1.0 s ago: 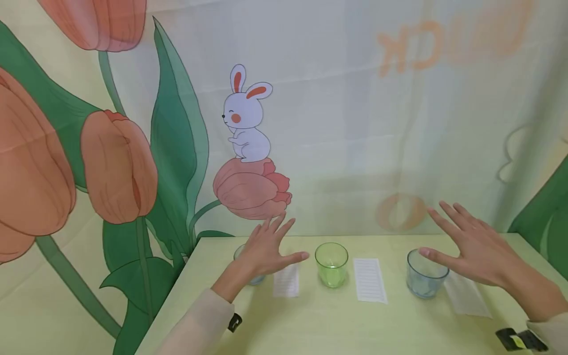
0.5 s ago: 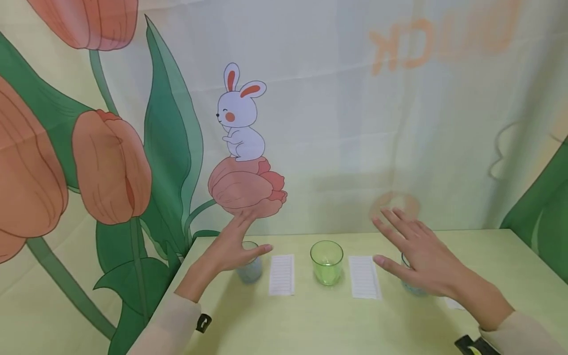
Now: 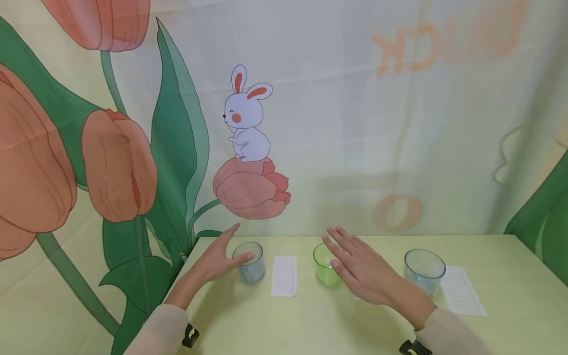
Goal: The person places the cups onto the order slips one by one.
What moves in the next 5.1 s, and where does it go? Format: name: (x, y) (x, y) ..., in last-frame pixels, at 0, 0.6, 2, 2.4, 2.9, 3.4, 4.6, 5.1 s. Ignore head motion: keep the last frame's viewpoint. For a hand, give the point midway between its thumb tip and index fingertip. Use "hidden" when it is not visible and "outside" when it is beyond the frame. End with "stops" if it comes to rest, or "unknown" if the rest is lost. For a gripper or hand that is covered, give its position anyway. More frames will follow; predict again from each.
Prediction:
small blue glass cup: (249, 263) (249, 263) (250, 262) (250, 261) (271, 254) (282, 258) stops
left hand: (249, 233) (249, 244) (253, 247) (253, 247) (271, 241) (283, 243) stops
right hand: (325, 243) (294, 263) (289, 288) stops

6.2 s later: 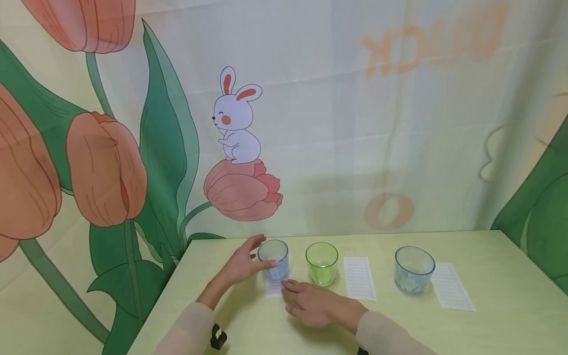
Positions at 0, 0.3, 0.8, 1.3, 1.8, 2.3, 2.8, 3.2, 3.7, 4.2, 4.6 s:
green glass cup: (322, 263) (322, 263) (322, 263) (322, 263) (322, 263) (323, 263) (323, 263) (325, 262) (347, 254) (359, 258) (361, 260)
left hand: (272, 242) (275, 233) (304, 239) (320, 248) (321, 249) (322, 248) (323, 249) (325, 247) (345, 240) (356, 244) (357, 246)
right hand: (284, 288) (296, 279) (328, 266) (346, 274) (360, 289) (362, 293) stops

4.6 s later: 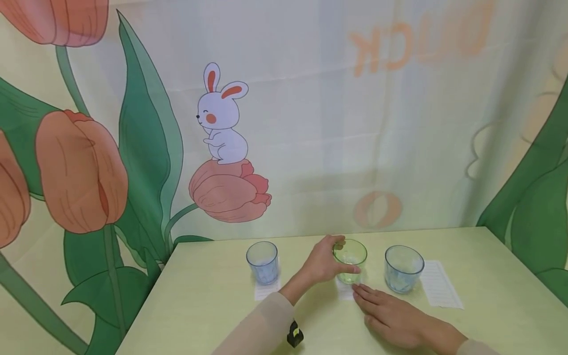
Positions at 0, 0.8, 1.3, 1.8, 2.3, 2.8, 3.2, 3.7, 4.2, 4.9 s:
left hand: (347, 246) (347, 247) (345, 246) (337, 235) (358, 244) (389, 251) (398, 250) (397, 250) (397, 252) (396, 256)

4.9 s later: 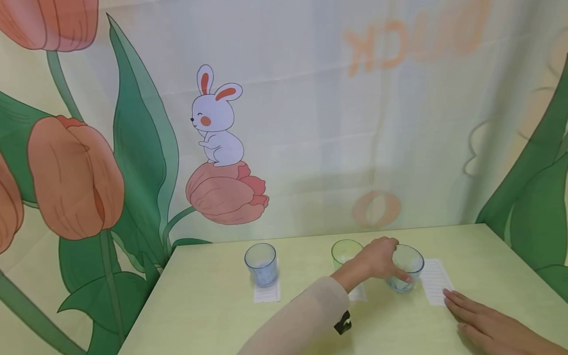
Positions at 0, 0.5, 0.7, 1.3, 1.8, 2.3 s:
wide blue glass cup: (405, 267) (410, 259) (422, 254) (435, 261) (441, 264) (443, 264)
left hand: (395, 255) (401, 246) (411, 244) (425, 249) (430, 250) (431, 251)

